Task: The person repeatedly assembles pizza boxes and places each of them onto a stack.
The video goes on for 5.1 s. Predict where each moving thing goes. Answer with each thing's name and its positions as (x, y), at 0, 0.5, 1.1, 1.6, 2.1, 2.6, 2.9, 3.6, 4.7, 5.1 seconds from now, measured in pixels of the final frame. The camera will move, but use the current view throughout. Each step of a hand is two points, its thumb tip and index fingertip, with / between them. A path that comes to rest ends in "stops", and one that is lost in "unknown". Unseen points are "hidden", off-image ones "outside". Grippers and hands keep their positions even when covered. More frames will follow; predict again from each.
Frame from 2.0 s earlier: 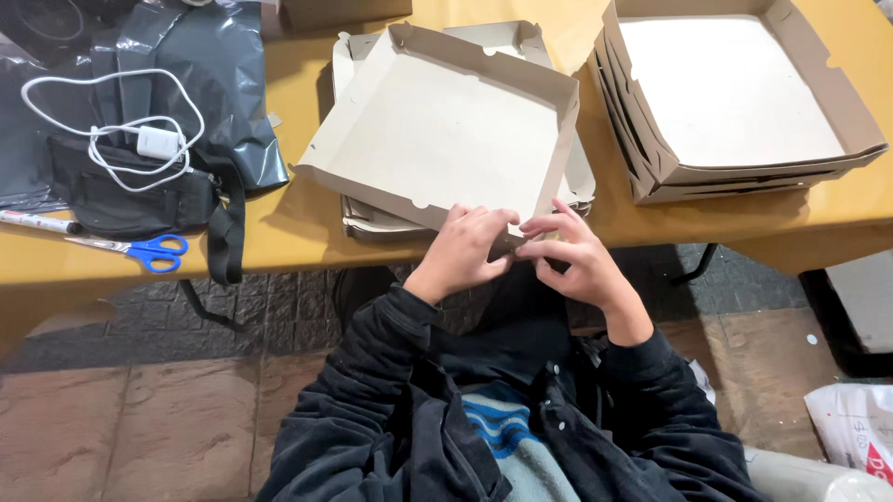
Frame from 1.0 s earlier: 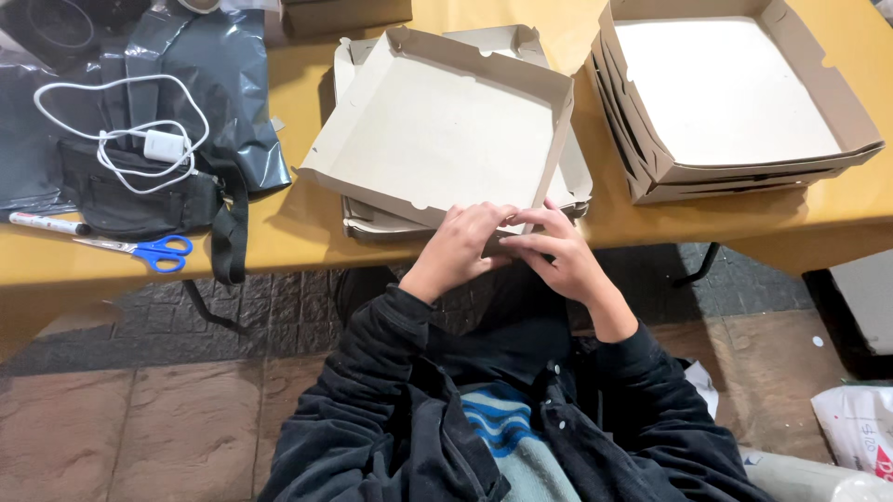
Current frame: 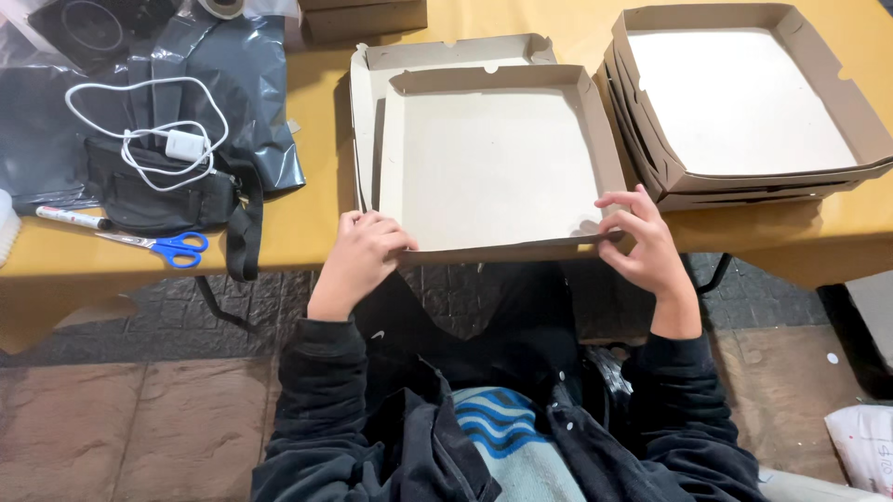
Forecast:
cardboard pizza box tray: (491, 166) (455, 162) (461, 150) (464, 150) (464, 160) (485, 159) (488, 159) (507, 150) (504, 150) (499, 153)
left hand: (407, 257)/(407, 253) (443, 288)/(451, 279) (444, 261)/(445, 248) (466, 280)/(459, 249) (416, 245)/(430, 229) (393, 244)/(393, 241) (436, 275)/(443, 264) (467, 256)/(467, 250) (460, 246)/(482, 225) (434, 238)/(456, 218)
right hand: (595, 244)/(597, 234) (556, 213)/(562, 181) (468, 278)/(454, 276) (469, 263)/(455, 253) (481, 281)/(481, 253) (573, 240)/(571, 236) (551, 227)/(548, 211) (469, 279)/(468, 275) (481, 259)/(464, 250) (471, 279)/(474, 249)

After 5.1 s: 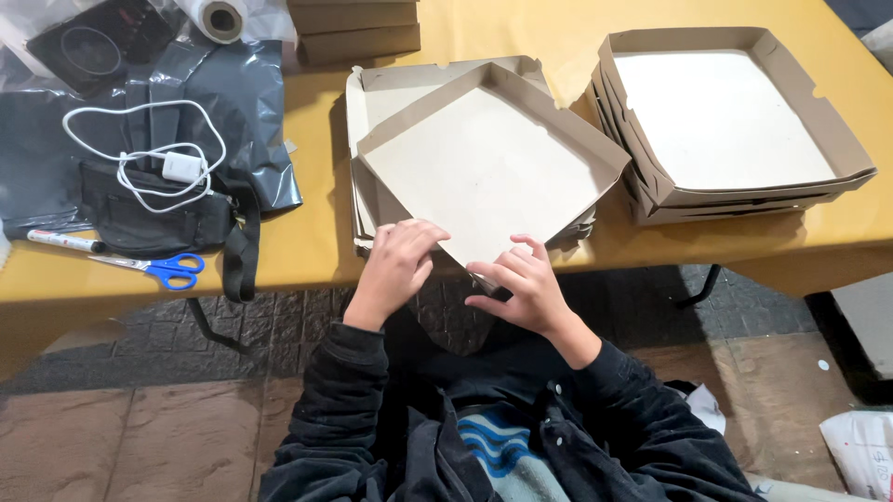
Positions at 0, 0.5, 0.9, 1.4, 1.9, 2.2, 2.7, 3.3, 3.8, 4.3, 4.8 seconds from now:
cardboard pizza box tray: (490, 172) (485, 171) (496, 161) (561, 118) (710, 77) (744, 85) (750, 91) (742, 95) stops
left hand: (427, 255)/(449, 235) (429, 255)/(443, 233) (409, 248)/(390, 240) (457, 232)/(441, 229) (602, 194)/(605, 187) (667, 178)/(670, 172) (682, 184)/(678, 182) (677, 188)/(676, 183) (605, 207)/(612, 195) (520, 240)/(519, 227) (525, 225)/(518, 226)
right hand: (465, 295)/(467, 265) (511, 280)/(514, 274) (584, 245)/(586, 242) (675, 214)/(671, 214) (828, 181)/(841, 171) (864, 166)/(879, 145) (875, 167)/(888, 141) (866, 168)/(874, 144) (837, 167)/(853, 143) (605, 214)/(599, 203) (587, 213)/(582, 200)

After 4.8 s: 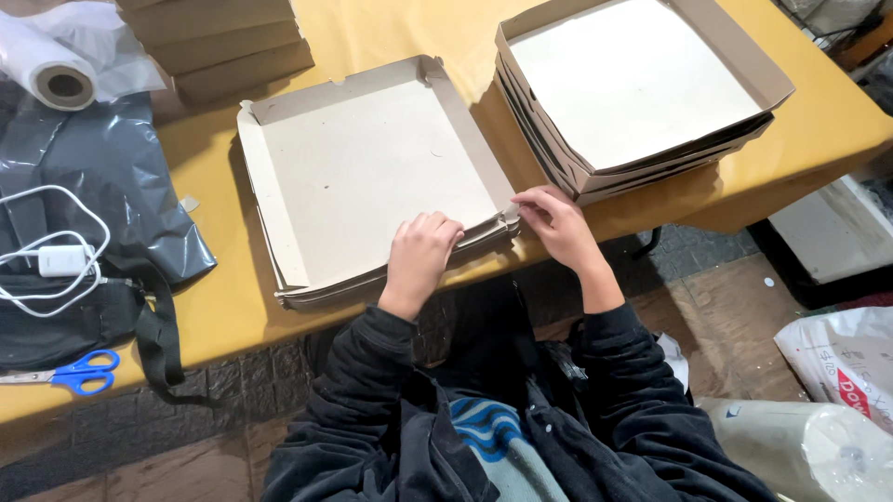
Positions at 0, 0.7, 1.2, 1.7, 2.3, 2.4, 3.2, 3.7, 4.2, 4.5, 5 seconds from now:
cardboard pizza box tray: (374, 176) (374, 175) (377, 176) (378, 190) (383, 199) (385, 201) (392, 196) (372, 192) (356, 184) (357, 179) (372, 178)
left hand: (463, 233)/(457, 234) (461, 244)/(455, 227) (450, 231)/(443, 235) (465, 245)/(456, 247) (473, 253)/(466, 252) (466, 262)/(462, 254) (367, 330)/(373, 327) (443, 309)/(438, 300) (461, 289)/(458, 279) (463, 280)/(464, 248) (462, 280)/(464, 243)
right hand: (520, 211)/(513, 199) (518, 188)/(508, 189) (509, 203)/(509, 197) (501, 220)/(509, 196) (505, 220)/(519, 191) (512, 217)/(524, 194) (541, 173)/(551, 185) (475, 245)/(491, 186) (459, 284)/(475, 212) (466, 268)/(481, 211) (469, 264)/(498, 202)

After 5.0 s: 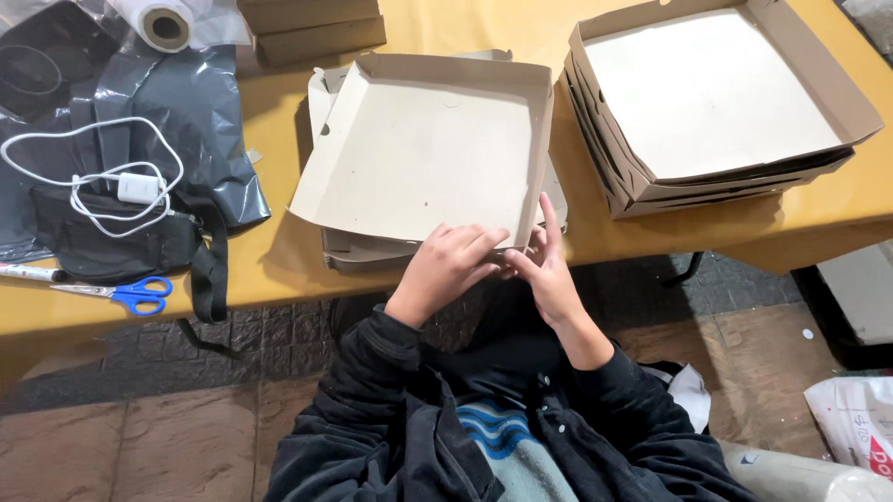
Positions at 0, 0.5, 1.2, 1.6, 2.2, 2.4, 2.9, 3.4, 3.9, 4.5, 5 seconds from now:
cardboard pizza box tray: (430, 155) (439, 160) (456, 177) (467, 178) (468, 173) (464, 168) (450, 171) (414, 160) (417, 163) (413, 172) (430, 171)
left hand: (499, 269)/(507, 232) (414, 253)/(417, 222) (413, 291)/(409, 284) (463, 308)/(460, 290) (476, 305)/(476, 286) (463, 286)/(458, 280) (500, 301)/(496, 290) (492, 273)/(500, 243) (463, 269)/(463, 260) (481, 263)/(482, 257) (420, 264)/(422, 237)
right hand: (509, 254)/(546, 198) (562, 222)/(565, 192) (566, 218)/(596, 192) (534, 233)/(556, 199) (507, 263)/(510, 225) (508, 255)/(506, 226) (521, 241)/(554, 205) (497, 266)/(524, 203) (500, 263)/(534, 202) (505, 254)/(536, 199) (549, 224)/(561, 192)

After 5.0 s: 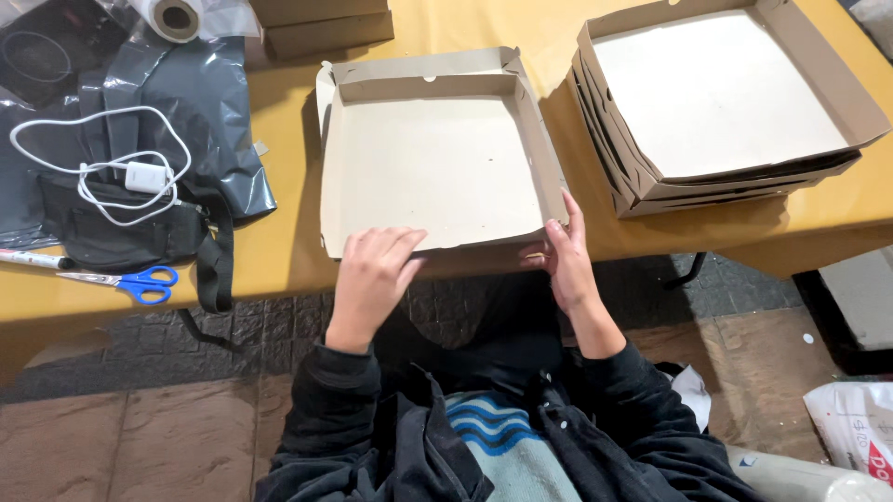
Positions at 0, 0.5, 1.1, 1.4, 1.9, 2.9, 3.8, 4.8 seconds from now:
cardboard pizza box tray: (435, 167) (453, 176) (470, 171) (465, 159) (451, 148) (447, 145) (458, 145) (461, 124)
left hand: (424, 260)/(426, 233) (391, 283)/(387, 282) (444, 292)/(450, 255) (477, 277)/(476, 268) (491, 269)/(495, 252) (484, 257)/(494, 234) (490, 267)/(506, 233) (425, 244)/(373, 210)
right hand: (553, 222)/(566, 191) (588, 206)/(601, 193) (549, 217)/(608, 176) (520, 241)/(563, 191) (511, 250)/(543, 198) (500, 257)/(543, 193) (495, 255)/(549, 196) (587, 228)/(594, 185)

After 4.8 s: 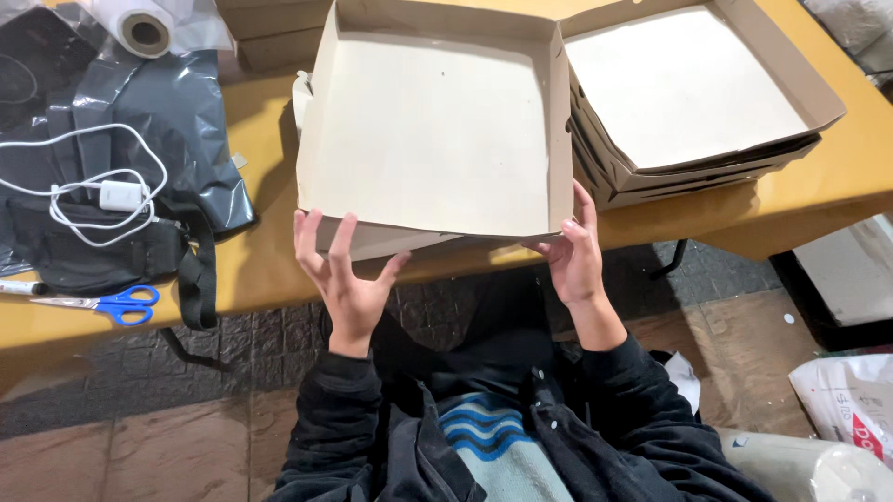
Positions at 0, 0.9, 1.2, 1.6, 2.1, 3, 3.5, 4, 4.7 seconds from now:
cardboard pizza box tray: (437, 128) (640, 72) (688, 40) (690, 55) (688, 68) stops
left hand: (408, 249)/(354, 217) (558, 196)/(552, 183) (613, 163)/(620, 146) (638, 165)/(644, 145) (642, 179)/(653, 125) (507, 229)/(508, 204) (471, 230)/(473, 228) (468, 219)/(469, 220) (475, 229)/(474, 228)
right hand: (567, 224)/(571, 182) (821, 131)/(797, 122) (872, 88)/(845, 75) (855, 88)/(840, 80) (840, 102)/(845, 82) (605, 143)/(601, 126) (556, 197)/(551, 177) (555, 211)/(545, 191) (524, 215)/(536, 192)

